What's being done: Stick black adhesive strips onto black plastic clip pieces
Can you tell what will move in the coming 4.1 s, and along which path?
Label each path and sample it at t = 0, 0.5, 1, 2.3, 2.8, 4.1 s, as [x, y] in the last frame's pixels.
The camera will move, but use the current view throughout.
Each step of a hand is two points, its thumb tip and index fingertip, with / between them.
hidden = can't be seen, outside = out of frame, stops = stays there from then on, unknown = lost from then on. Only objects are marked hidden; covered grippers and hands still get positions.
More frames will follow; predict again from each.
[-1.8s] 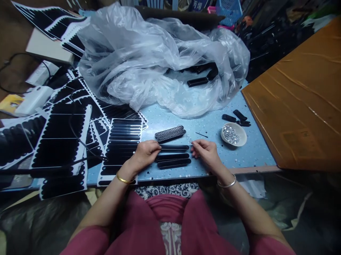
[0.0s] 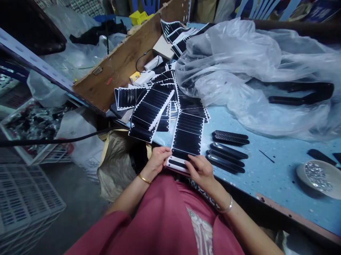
white backing sheet of black strips: [186, 142] [185, 140] [187, 137] [181, 129] stops
black adhesive strip: hidden hidden hidden [180, 140] [196, 137] [254, 135]
left hand: [174, 153]/[173, 153] [183, 148]/[179, 151] [189, 146]/[185, 151] [184, 137]/[181, 140] [196, 132]/[190, 134] [215, 135]/[213, 134]
right hand: [185, 164]/[184, 157] [182, 153]/[179, 152] [184, 148]/[180, 147] [185, 149]/[184, 143] [209, 148]/[206, 144] [259, 142]/[258, 142]

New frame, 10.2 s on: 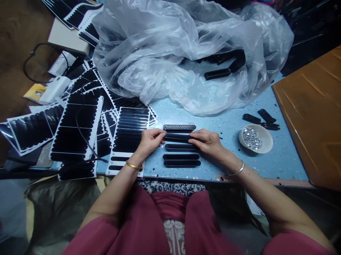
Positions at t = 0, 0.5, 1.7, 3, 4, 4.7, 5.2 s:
white backing sheet of black strips: [129, 140] [129, 140] [129, 140] [129, 140] [129, 140] [130, 146] [136, 145]
left hand: [166, 133]/[167, 134] [166, 133]/[167, 134] [167, 136]/[168, 136] [167, 136]/[169, 136] [165, 135]/[168, 134] [109, 159]/[103, 152] [111, 171]/[102, 166]
right hand: [190, 140]/[187, 137] [192, 140]/[190, 135] [194, 135]/[194, 138] [187, 134]/[190, 136] [208, 131]/[205, 135] [195, 149]/[201, 148] [192, 143]/[193, 147]

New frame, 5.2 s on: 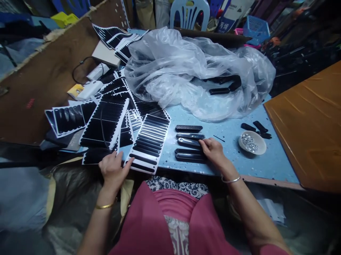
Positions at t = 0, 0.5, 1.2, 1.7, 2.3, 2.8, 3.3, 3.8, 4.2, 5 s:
white backing sheet of black strips: [150, 142] [154, 141] [152, 149] [153, 150] [153, 150] [153, 151] [152, 152] [151, 150] [150, 148] [150, 137]
black adhesive strip: hidden hidden hidden hidden hidden [148, 158] [149, 158] [153, 158] [152, 154] [208, 128]
left hand: [132, 158]/[124, 154] [135, 161]/[135, 156] [138, 163]/[136, 167] [142, 163]/[142, 160] [141, 161]/[140, 160] [141, 157]/[140, 159] [146, 156]/[148, 156] [148, 158]/[148, 155] [146, 153]/[146, 154] [153, 130]/[150, 132]
right hand: [202, 140]/[202, 145] [153, 176]/[148, 168] [161, 178]/[149, 176] [154, 161]/[151, 156] [154, 160]/[152, 157] [154, 162]/[151, 158] [152, 164]/[150, 158] [149, 162]/[147, 155] [149, 157]/[146, 153] [206, 130]/[203, 128]

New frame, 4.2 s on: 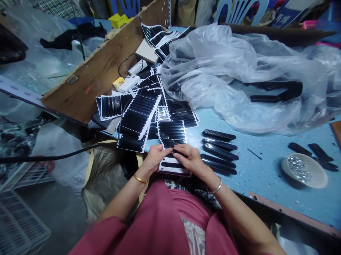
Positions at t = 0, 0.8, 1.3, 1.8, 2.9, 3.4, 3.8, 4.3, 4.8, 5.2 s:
white backing sheet of black strips: [173, 145] [177, 134] stops
black adhesive strip: [177, 152] [247, 138] [225, 134] [225, 135] [218, 132] stops
left hand: [174, 149]/[172, 150] [182, 128]/[178, 130] [225, 134]/[218, 136] [220, 131]/[215, 134] [208, 132]/[209, 128] [207, 133]/[209, 129] [207, 133]/[209, 129] [207, 133]/[209, 129] [210, 126]/[210, 128] [210, 126]/[210, 128]
right hand: [174, 154]/[172, 149] [243, 140]/[239, 136] [228, 141]/[226, 136] [233, 140]/[230, 138] [231, 135]/[228, 134] [227, 134]/[225, 134] [225, 134]/[224, 135] stops

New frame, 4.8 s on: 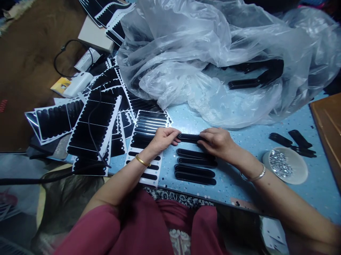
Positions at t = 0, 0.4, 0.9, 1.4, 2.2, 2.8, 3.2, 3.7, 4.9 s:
left hand: [181, 132]/[182, 134] [181, 132]/[183, 134] [182, 140]/[183, 134] [182, 140]/[183, 134] [181, 140]/[183, 135] [181, 140]/[183, 134] [181, 140]/[183, 135] [183, 134]/[184, 135] [185, 135]/[184, 133]

